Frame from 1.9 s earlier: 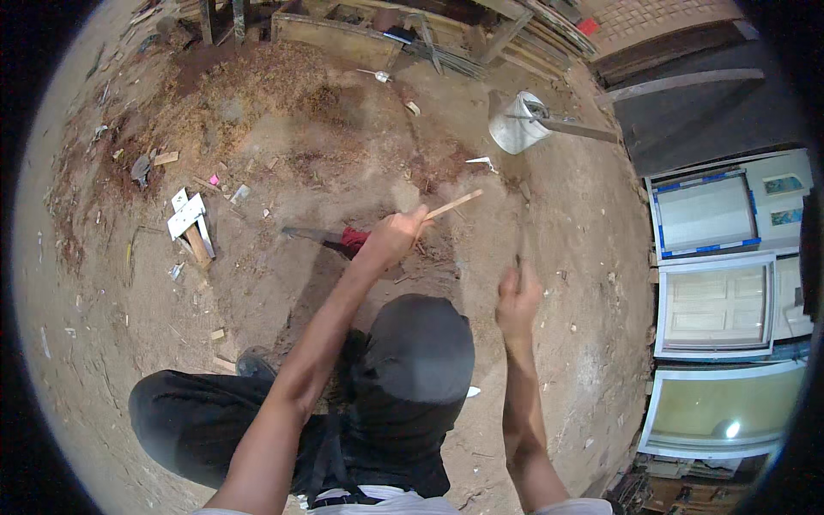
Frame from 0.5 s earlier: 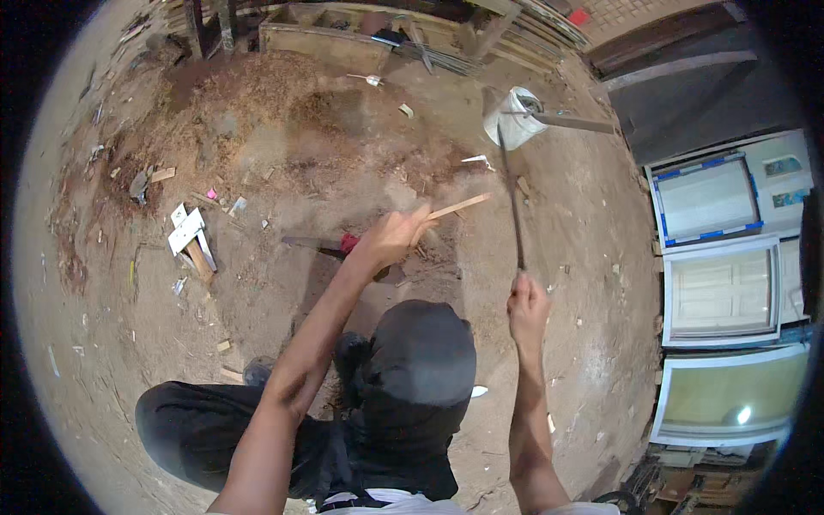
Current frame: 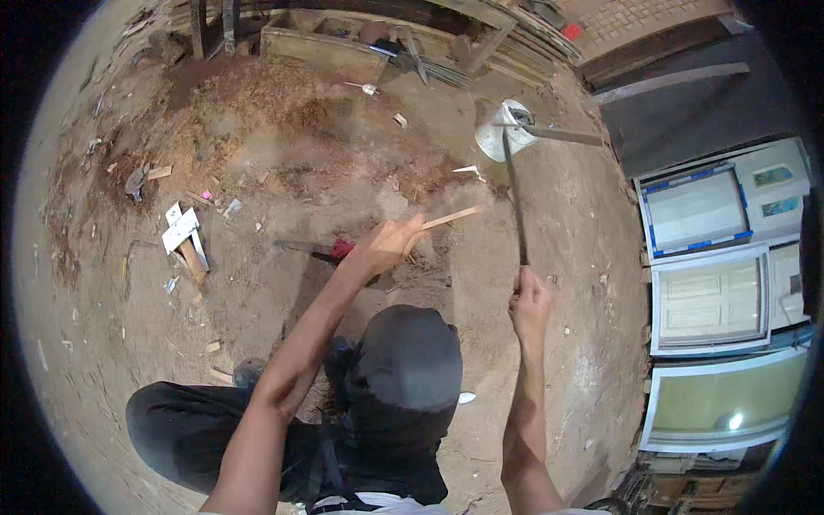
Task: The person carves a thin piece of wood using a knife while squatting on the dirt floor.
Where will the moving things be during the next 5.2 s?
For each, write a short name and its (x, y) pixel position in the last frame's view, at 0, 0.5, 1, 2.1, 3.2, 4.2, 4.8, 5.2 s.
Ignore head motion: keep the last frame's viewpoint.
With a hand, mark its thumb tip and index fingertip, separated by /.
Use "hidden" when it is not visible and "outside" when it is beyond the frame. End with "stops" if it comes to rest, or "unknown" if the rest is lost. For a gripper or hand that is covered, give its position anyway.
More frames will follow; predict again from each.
long thin wooden strip: (445, 219) (451, 207) (428, 235) (467, 196) (445, 213) (306, 177) (363, 181) (410, 209)
machete with wooden handle: (518, 212) (492, 235) (463, 217) (483, 255) (483, 217) (463, 200) (433, 213) (475, 239)
left hand: (427, 235)/(416, 230) (429, 224)/(423, 216) (411, 245)/(404, 246) (441, 219)/(430, 210) (425, 227)/(416, 221) (292, 191)/(293, 188) (350, 196)/(336, 198) (388, 216)/(377, 208)
right hand: (527, 272)/(517, 293) (500, 283)/(492, 302) (485, 260)/(484, 277) (495, 287)/(495, 303) (492, 283)/(485, 300) (464, 255)/(451, 277) (426, 283)/(429, 303) (451, 306)/(450, 319)

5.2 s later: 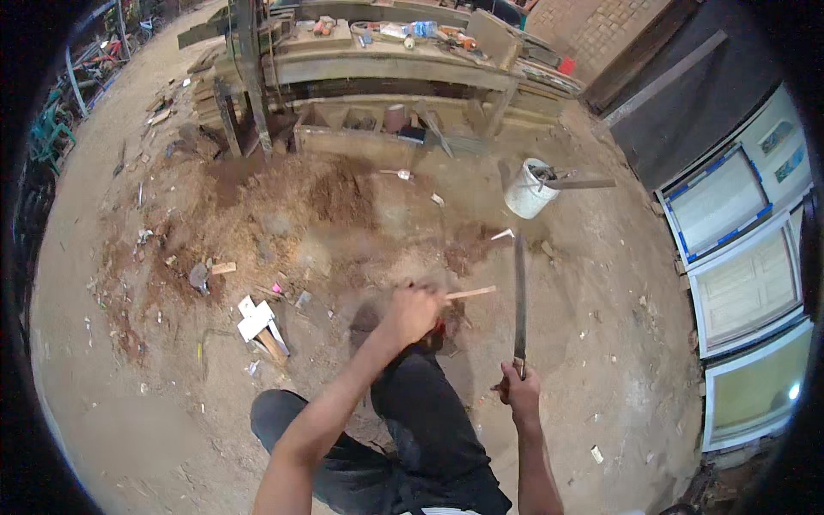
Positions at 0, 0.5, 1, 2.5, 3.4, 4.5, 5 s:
long thin wooden strip: (466, 294) (469, 298) (478, 295) (475, 333) stops
machete with wooden handle: (520, 306) (509, 312) (502, 332) (503, 370) (505, 365) (505, 362) (503, 357)
left hand: (450, 302)/(439, 295) (453, 313)/(443, 308) (458, 316)/(449, 310) (461, 340)/(473, 325) (457, 343)/(460, 335) stops
right hand: (507, 363)/(507, 373) (504, 365)/(504, 374) (511, 365)/(513, 373) (505, 406)/(499, 419) (508, 396)/(508, 400) (513, 390)/(513, 404) (512, 389)/(512, 402)

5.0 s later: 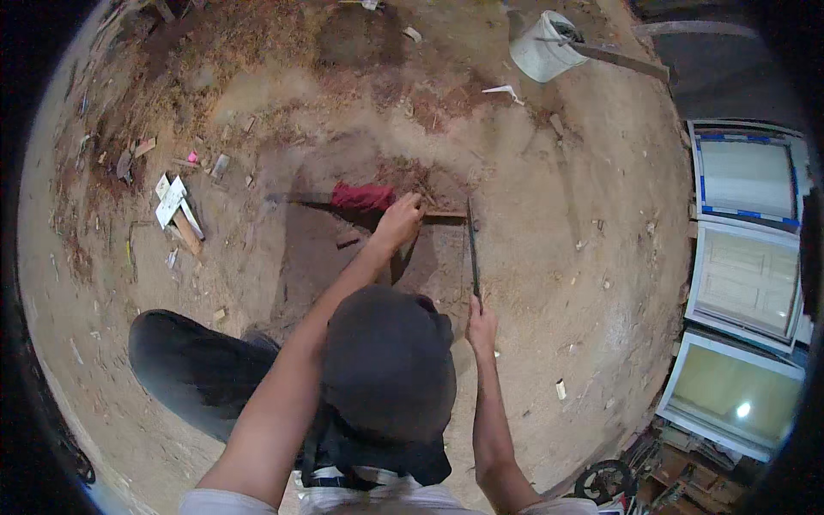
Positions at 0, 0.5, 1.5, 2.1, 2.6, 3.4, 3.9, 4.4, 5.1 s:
long thin wooden strip: (440, 214) (439, 209) (437, 213) (439, 213) (441, 213) (440, 215) (439, 212) (450, 198) (144, 276)
machete with wooden handle: (472, 254) (471, 256) (489, 249) (509, 253) (498, 252) (504, 255) (503, 254) (530, 266) (377, 77)
left hand: (417, 224)/(420, 217) (416, 217)/(418, 212) (414, 215)/(417, 211) (413, 215)/(417, 210) (415, 215)/(419, 209) (413, 215)/(415, 212) (416, 213)/(420, 206) (413, 209)/(419, 201) (122, 307)/(123, 303)
right hand: (476, 299)/(475, 315) (471, 299)/(469, 310) (484, 301)/(478, 316) (477, 305)/(471, 319) (473, 304)/(469, 317) (475, 309)/(471, 314) (476, 306)/(468, 318) (503, 305)/(493, 318) (381, 124)/(390, 122)

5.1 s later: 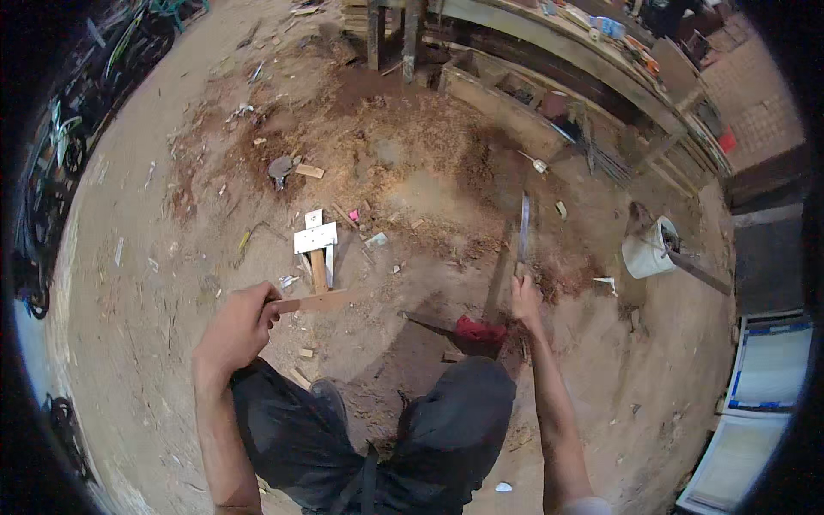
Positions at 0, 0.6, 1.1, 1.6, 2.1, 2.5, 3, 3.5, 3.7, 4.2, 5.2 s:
long thin wooden strip: (309, 303) (294, 322) (253, 381) (247, 349) (300, 326) (323, 299) (332, 291) (337, 291) (336, 291) (338, 297) (335, 289)
machete with wooden handle: (524, 234) (485, 198) (468, 213) (476, 216) stops
left hand: (270, 310)/(271, 307) (260, 327)/(260, 320) (216, 390)/(220, 387) (207, 364)/(215, 360) (272, 328)/(285, 324) (291, 303)/(302, 297) (310, 295)/(311, 290) (318, 273)/(312, 278) (322, 268)/(316, 274) (305, 274)/(304, 270) (309, 293)/(308, 291)
right hand: (516, 279)/(521, 279) (502, 239)/(508, 229) (496, 250)/(500, 236) (449, 320)/(449, 311) (446, 326)/(451, 319) (356, 297)/(357, 305) (352, 283)/(350, 282) (356, 290)/(353, 284) (359, 293)/(354, 285) (362, 290)/(358, 286) (357, 279)/(359, 285)

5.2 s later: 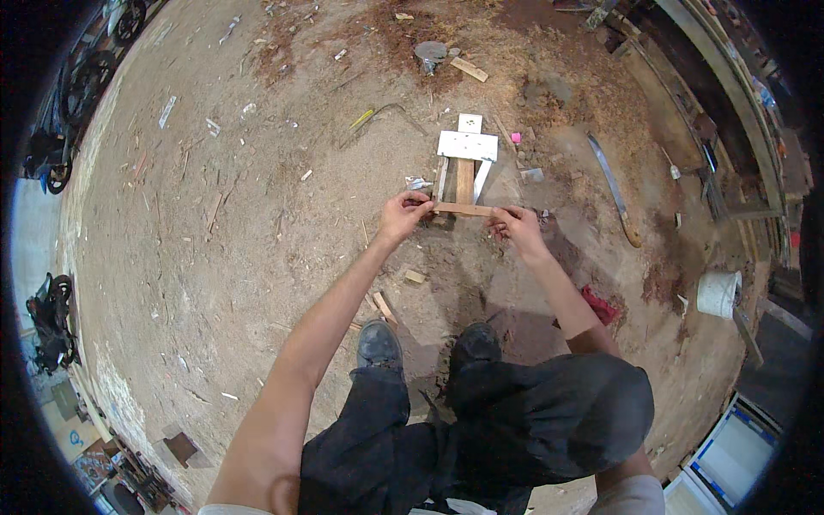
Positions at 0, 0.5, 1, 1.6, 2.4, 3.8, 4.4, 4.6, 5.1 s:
long thin wooden strip: (465, 209) (460, 208) (461, 217) (460, 218) (459, 218) (492, 216) (500, 220) (502, 220) (510, 217)
short wooden piece: (384, 308) (384, 308) (384, 308) (384, 308) (384, 308) (384, 308) (379, 305) (378, 305) (371, 262)
left hand: (431, 204)/(427, 200) (428, 202)/(426, 201) (430, 211)/(426, 211) (431, 214)/(427, 215) (433, 223)/(430, 212) (411, 246)/(415, 245) (375, 299)/(379, 292) (374, 297)/(380, 289) (378, 260)/(381, 253)
right hand: (496, 207)/(492, 214) (495, 210)/(490, 214) (492, 218)/(492, 223) (492, 220)/(491, 225) (488, 224)/(490, 216) (514, 239)/(514, 233) (520, 247)/(521, 239) (520, 247)/(519, 240) (528, 246)/(527, 240)

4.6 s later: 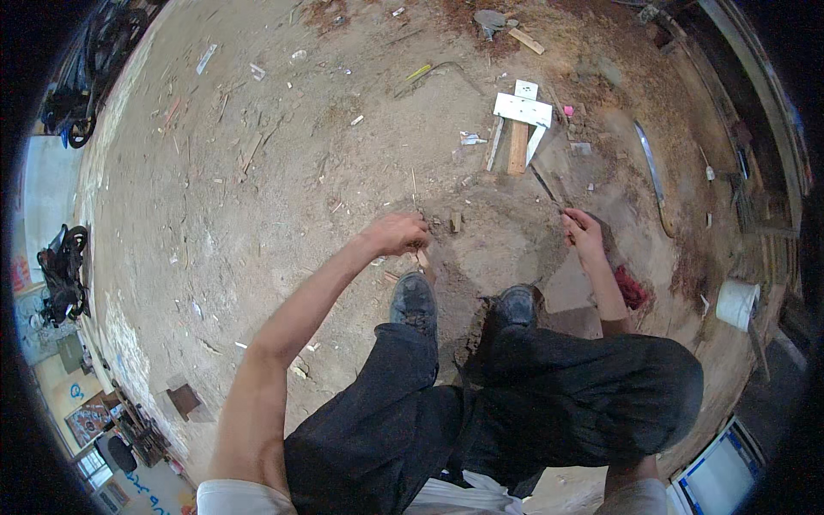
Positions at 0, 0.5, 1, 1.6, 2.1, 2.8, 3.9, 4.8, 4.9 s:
long thin wooden strip: (548, 189) (556, 188) (558, 189) (543, 194) (547, 196) (544, 201) (530, 211) (537, 212) (537, 212)
short wooden piece: (421, 256) (423, 207) (469, 211) (470, 223) (468, 218) (439, 227) (437, 239) stops
left hand: (414, 250)/(422, 242) (427, 210)/(429, 203) (453, 184)/(458, 187) (473, 198)/(468, 200) (469, 199)/(481, 201) (446, 203)/(457, 201) (445, 205)/(456, 214) (446, 214)/(458, 217) (447, 214)/(459, 217)
right hand: (563, 218)/(563, 212) (571, 218)/(570, 213) (571, 220)/(570, 214) (562, 219)/(563, 216) (562, 222)/(562, 218) (558, 227)/(558, 221) (539, 247)/(537, 247) stops

